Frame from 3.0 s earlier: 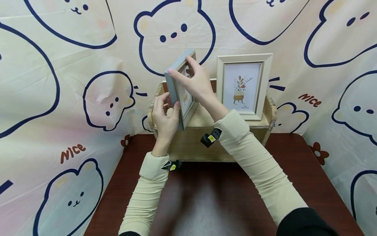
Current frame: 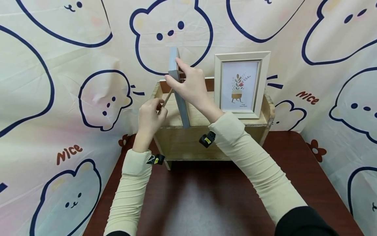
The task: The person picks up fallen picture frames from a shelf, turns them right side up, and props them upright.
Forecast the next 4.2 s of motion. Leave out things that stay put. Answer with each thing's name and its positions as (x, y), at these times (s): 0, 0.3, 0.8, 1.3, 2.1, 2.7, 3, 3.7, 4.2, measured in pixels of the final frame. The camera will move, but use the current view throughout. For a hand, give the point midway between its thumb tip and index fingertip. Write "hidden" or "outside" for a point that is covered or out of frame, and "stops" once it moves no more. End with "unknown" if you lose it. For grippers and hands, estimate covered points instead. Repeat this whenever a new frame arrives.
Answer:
gray picture frame: (179, 88) (176, 89) (170, 90) (168, 91) (166, 90) (167, 89) (166, 89) (170, 89) (173, 89)
left hand: (159, 105) (157, 105) (154, 109) (153, 110) (144, 87) (149, 84) (149, 84) (145, 80) (145, 80)
right hand: (167, 68) (161, 69) (149, 73) (144, 75) (153, 56) (152, 57) (151, 60) (163, 60) (170, 59)

